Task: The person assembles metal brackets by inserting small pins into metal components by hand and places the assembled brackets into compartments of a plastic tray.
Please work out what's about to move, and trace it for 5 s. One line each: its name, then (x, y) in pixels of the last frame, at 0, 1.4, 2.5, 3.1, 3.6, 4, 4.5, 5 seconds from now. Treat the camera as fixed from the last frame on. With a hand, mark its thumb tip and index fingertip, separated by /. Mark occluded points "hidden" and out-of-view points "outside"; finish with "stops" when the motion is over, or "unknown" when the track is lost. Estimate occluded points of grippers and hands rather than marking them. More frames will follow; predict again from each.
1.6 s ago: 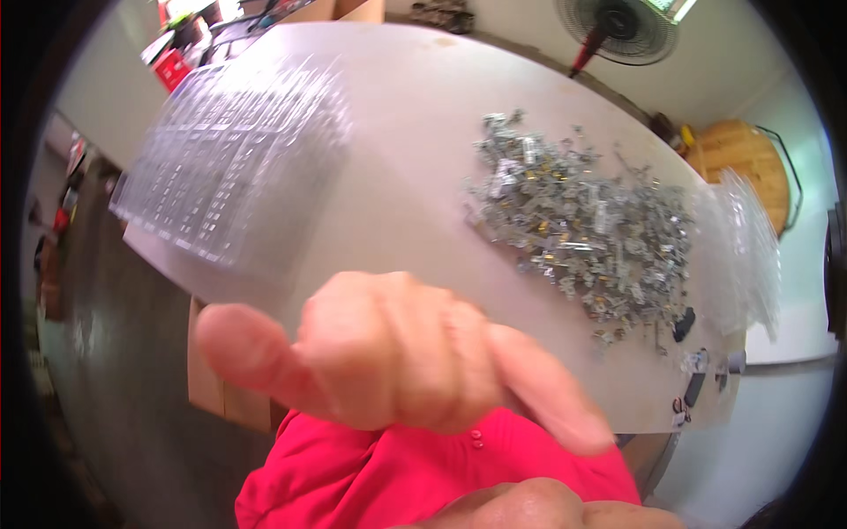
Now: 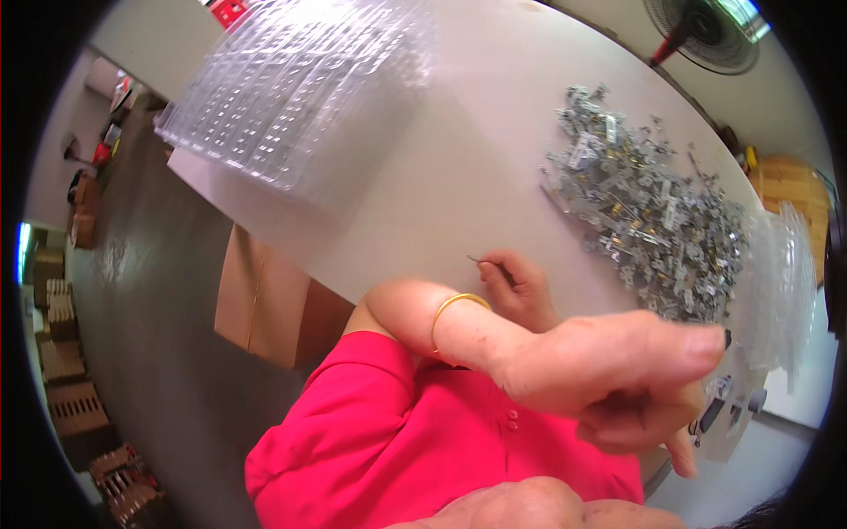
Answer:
small thin metal pin: (474, 259) (455, 264) (449, 263) (449, 266) (448, 266) (452, 266) (455, 259) (541, 216)
slotted silver metal bracket: hidden (607, 98) (607, 98) (595, 88) (580, 83) (585, 75) (581, 79) (553, 145)
left hand: (699, 319)/(577, 423) (580, 144)/(577, 139) (584, 95)/(563, 91) (581, 89)/(574, 80) (570, 79)/(564, 75) (581, 73)/(573, 72) (562, 61)/(569, 65) (549, 141)/(544, 128)
right hand: (480, 270)/(479, 266) (470, 275)/(468, 270) (463, 272)/(460, 267) (459, 274)/(457, 270) (460, 276)/(459, 272) (462, 276)/(460, 270) (467, 270)/(463, 266) (542, 232)/(535, 234)

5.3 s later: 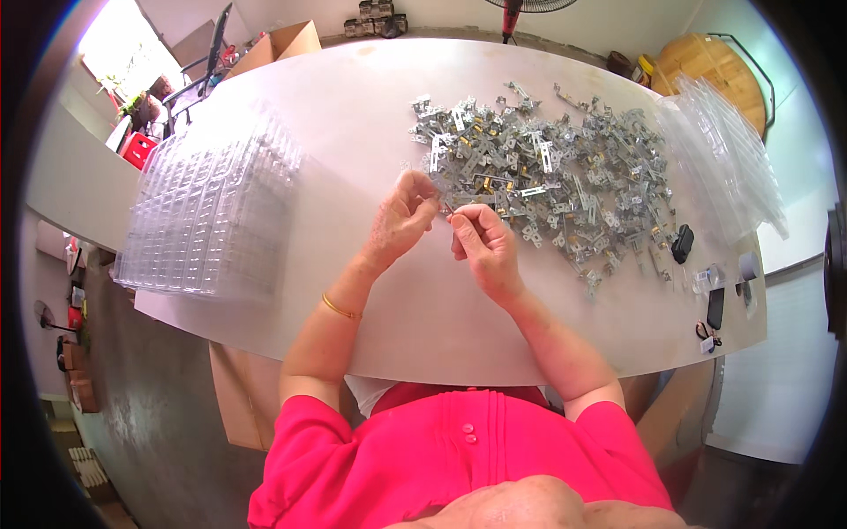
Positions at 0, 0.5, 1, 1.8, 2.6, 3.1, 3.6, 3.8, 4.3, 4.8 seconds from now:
small thin metal pin: (449, 210) (460, 212) (461, 214) (455, 222) (465, 218) (461, 218) hidden hidden hidden hidden
slotted silver metal bracket: (430, 198) (443, 208) (447, 209) (447, 222) (435, 206) (435, 208) (447, 219) (448, 222) (460, 236) (454, 219)
left hand: (436, 199)/(430, 190) (446, 220)/(439, 201) (442, 217)/(440, 199) (440, 224)/(447, 221) (432, 208)/(432, 207) (434, 210)/(429, 210) (434, 218)/(436, 216) (435, 220)/(438, 219) (443, 229)/(448, 228) (440, 216)/(444, 211)
right hand: (456, 220)/(451, 223) (465, 223)/(461, 224) (465, 223)/(462, 225) (460, 231)/(462, 232) (467, 228)/(468, 232) (462, 229)/(461, 235) (464, 227)/(461, 231) (467, 225)/(459, 224) (475, 217)/(472, 226) (469, 202)/(465, 208)

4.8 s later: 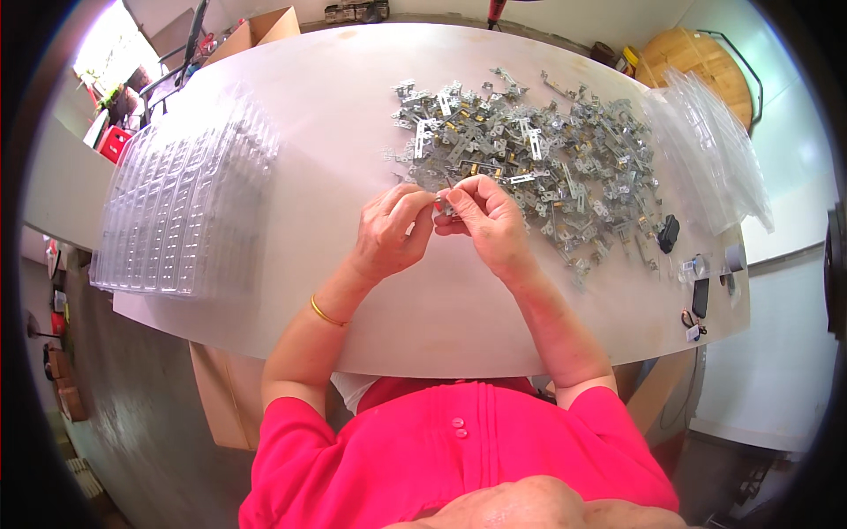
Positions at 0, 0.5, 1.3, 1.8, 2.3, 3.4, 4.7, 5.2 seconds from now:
small thin metal pin: hidden (446, 175) (425, 176) (427, 179) hidden (429, 179) (437, 169) (443, 165)
slotted silver metal bracket: (441, 206) (426, 181) (401, 196) (403, 194) (422, 191) (410, 186) (431, 193) (436, 192)
left hand: (424, 204)/(429, 198) (403, 172)/(409, 182) (397, 173)/(410, 180) (400, 176)/(409, 183) (412, 188)/(415, 194) (399, 181)/(407, 187) (423, 211)/(429, 179) (423, 206)/(432, 159)
right hand: (455, 188)/(450, 195) (458, 184)/(462, 180) (434, 185)/(442, 186) (438, 184)/(446, 186) (435, 188)/(441, 185) (437, 186)/(440, 186) (449, 172)/(446, 178) (461, 171)/(461, 172)

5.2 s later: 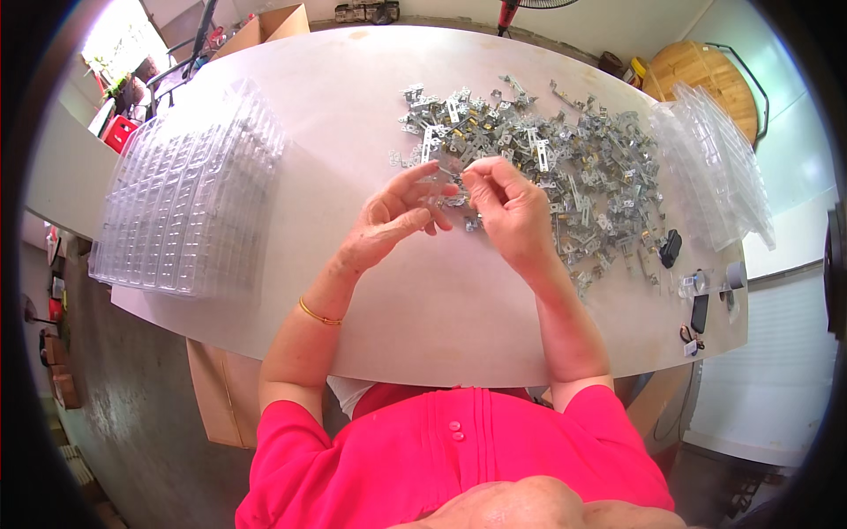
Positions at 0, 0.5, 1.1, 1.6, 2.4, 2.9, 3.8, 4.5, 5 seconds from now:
small thin metal pin: (451, 173) (447, 187) (441, 203) (446, 183) (480, 158) (379, 261) (371, 283) stops
slotted silver metal bracket: (443, 200) (437, 183) (434, 187) (448, 208) (459, 172) (157, 162) (100, 221) (106, 218) hidden
left hand: (430, 213)/(440, 166) (431, 208)/(426, 152) (428, 213)/(429, 158) (425, 236)/(450, 188) (443, 200)/(433, 188) (155, 195)/(157, 187) (104, 233)/(103, 230) (109, 234)/(107, 229) (112, 235)/(110, 228)
right hand: (469, 180)/(469, 181) (446, 204)/(452, 206) (455, 204)/(458, 204) (460, 190)/(460, 189) (492, 169)/(488, 166) (390, 262)/(391, 259) (384, 283)/(382, 280) stops

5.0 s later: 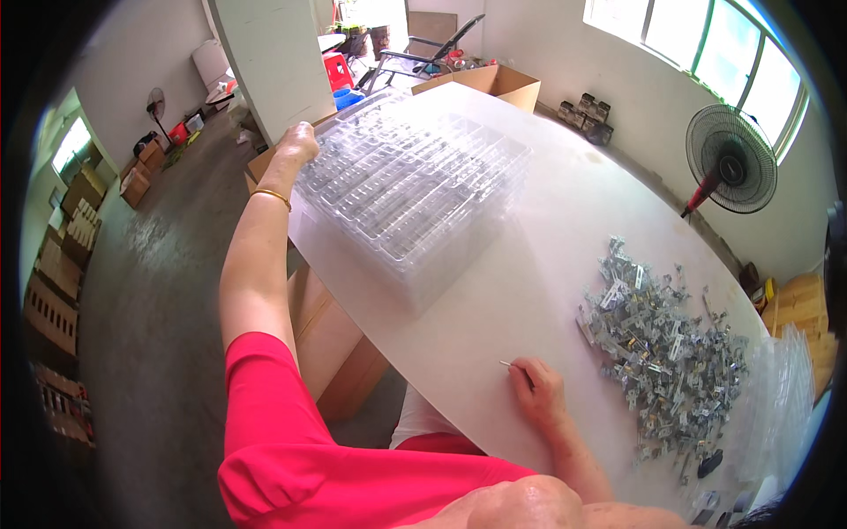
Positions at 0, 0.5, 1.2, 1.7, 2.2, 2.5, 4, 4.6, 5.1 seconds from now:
small thin metal pin: (506, 362) (497, 359) (488, 363) (486, 362) (486, 360) (485, 361) (485, 360) (534, 338) (599, 315)
slotted silver metal bracket: hidden hidden hidden hidden hidden hidden (622, 310) (572, 280) (570, 317)
left hand: (308, 147)/(308, 141) (487, 203)/(489, 198) (579, 311)/(586, 302) (577, 331)/(593, 323) (590, 328)/(606, 316) (593, 326)/(608, 315) (638, 303)/(632, 302) (559, 257)/(565, 256) (552, 319)/(565, 297)
right hand: (515, 369)/(517, 367) (507, 368)/(508, 363) (497, 369)/(502, 368) (496, 369)/(500, 368) (496, 368)/(497, 365) (494, 368)/(496, 366) (492, 367)/(496, 365) (536, 350)/(537, 344) (601, 326)/(595, 324)

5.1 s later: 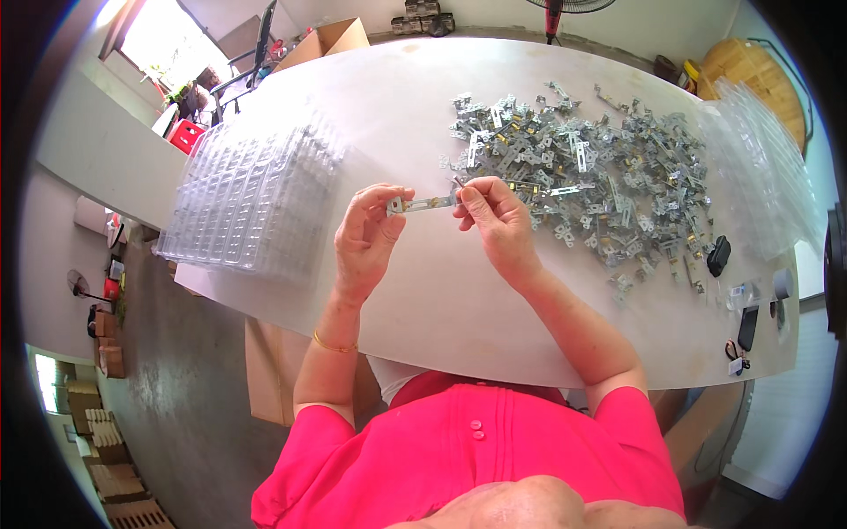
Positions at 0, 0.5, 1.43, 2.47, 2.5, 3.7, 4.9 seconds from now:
slotted silver metal bracket: (423, 204) (449, 215) (450, 197) (437, 219) (437, 218) (489, 224) (445, 186)
left hand: (404, 217)/(400, 190) (435, 187)/(466, 199) (447, 196)/(455, 199) (432, 190)/(447, 199) (434, 189)/(448, 198) (475, 225)/(481, 223) (420, 186)/(448, 170)
right hand: (466, 191)/(461, 193) (480, 191)/(479, 192) (477, 198)/(483, 195) (480, 198)/(482, 197) (480, 197)/(483, 197) (489, 206)/(489, 217) (483, 190)/(478, 197)

